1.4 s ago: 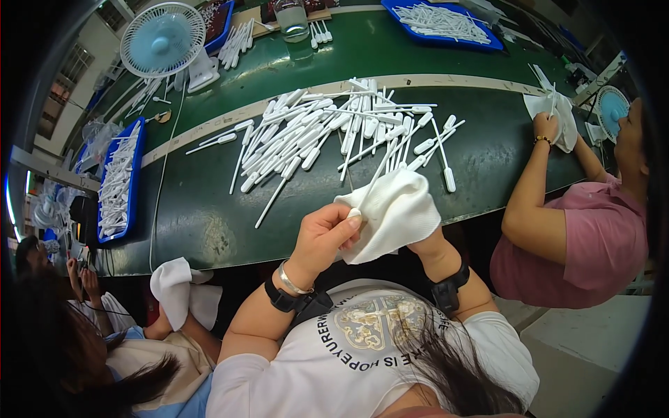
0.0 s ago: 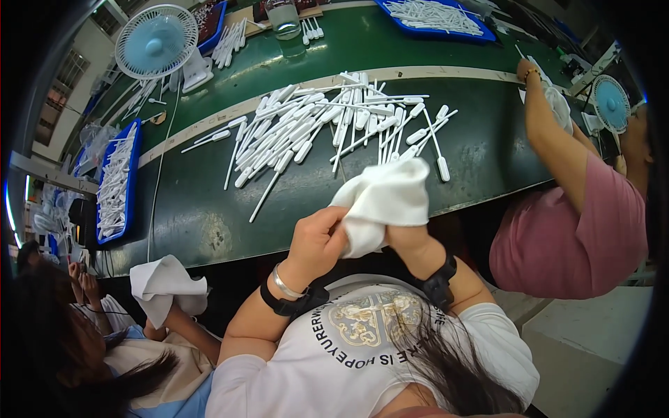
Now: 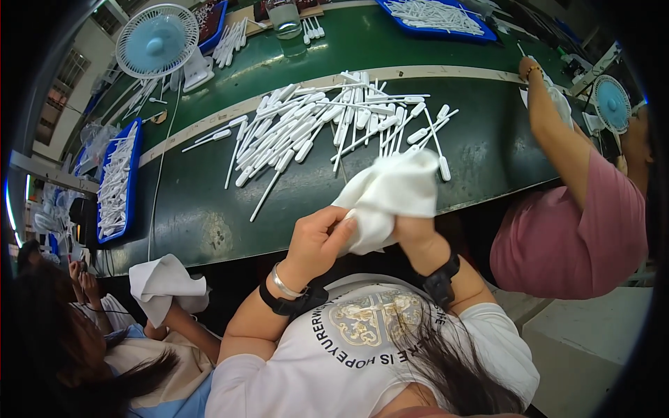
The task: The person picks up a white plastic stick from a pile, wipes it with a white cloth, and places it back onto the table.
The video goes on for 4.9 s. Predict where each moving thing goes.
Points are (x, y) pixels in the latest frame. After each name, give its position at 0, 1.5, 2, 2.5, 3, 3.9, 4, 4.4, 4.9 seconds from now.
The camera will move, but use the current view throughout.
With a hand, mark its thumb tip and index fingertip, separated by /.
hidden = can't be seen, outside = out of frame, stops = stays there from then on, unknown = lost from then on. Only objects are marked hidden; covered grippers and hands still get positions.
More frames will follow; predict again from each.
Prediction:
white cloth: (389, 196) (356, 213) (352, 214) (352, 210) (371, 210) (399, 198) (398, 203) (406, 198) (404, 191)
white plastic stick: hidden (301, 179) (309, 168) (303, 162) (321, 169) (394, 17) (395, 6) hidden hidden
left hand: (353, 221)/(350, 221) (296, 174)/(314, 177) (309, 169)/(319, 180) (316, 163)/(317, 174) (330, 180)/(338, 182) (393, 33)/(394, 34) (396, 22)/(398, 25) (385, 4)/(386, 3) (447, 28)/(442, 27)
right hand: (393, 180)/(388, 165) (346, 222)/(335, 195) (337, 206)/(325, 186) (340, 208)/(334, 185) (364, 207)/(347, 185) (397, 202)/(394, 175) (387, 213)/(386, 183) (394, 217)/(390, 178) (409, 170)/(402, 155)

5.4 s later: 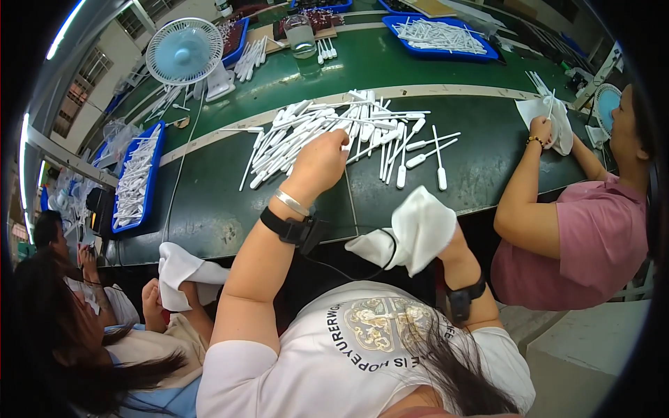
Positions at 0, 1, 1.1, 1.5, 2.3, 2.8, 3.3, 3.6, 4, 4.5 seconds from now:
white cloth: (414, 232) (410, 197) (395, 199) (376, 211) (362, 218) (384, 204) (362, 211) (356, 213) (382, 190) (387, 145)
white plastic stick: (346, 145) (352, 162) (355, 182) (374, 197) (357, 203) (363, 213) (355, 198) (359, 195) (357, 218) (326, 160)
left hand: (345, 151)/(343, 144) (308, 163)/(304, 162) (332, 182)/(327, 183) (352, 221)/(353, 221) (344, 234)/(341, 233) (342, 237)/(341, 239) (338, 220)/(350, 237) (338, 219)/(349, 239) (332, 227)/(340, 247) (326, 187)/(345, 191)
right hand: (429, 218)/(417, 197) (437, 177)/(414, 163) (413, 183)/(391, 171) (365, 211)/(364, 195) (347, 221)/(347, 207) (391, 179)/(388, 171) (358, 207)/(350, 196) (359, 201)/(350, 193) (405, 161)/(379, 161) (430, 107)/(387, 86)

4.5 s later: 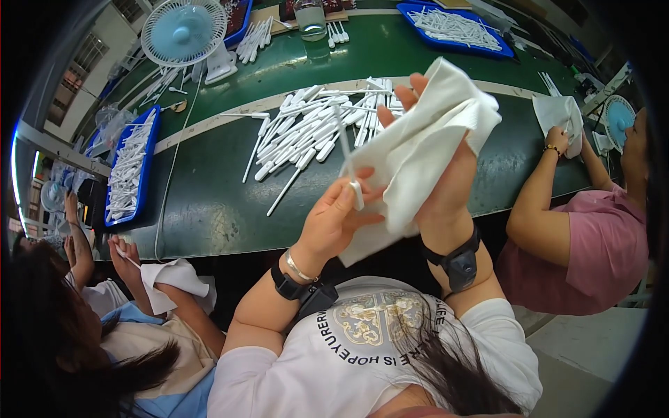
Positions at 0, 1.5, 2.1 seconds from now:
white cloth: (423, 146) (365, 179) (357, 183)
white plastic stick: (346, 155) (348, 179) (336, 168)
left hand: (346, 185)/(366, 191) (345, 194)/(352, 192) (342, 182)/(343, 169)
right hand: (477, 110)/(425, 79) (378, 181)/(367, 168) (345, 200)/(340, 179)

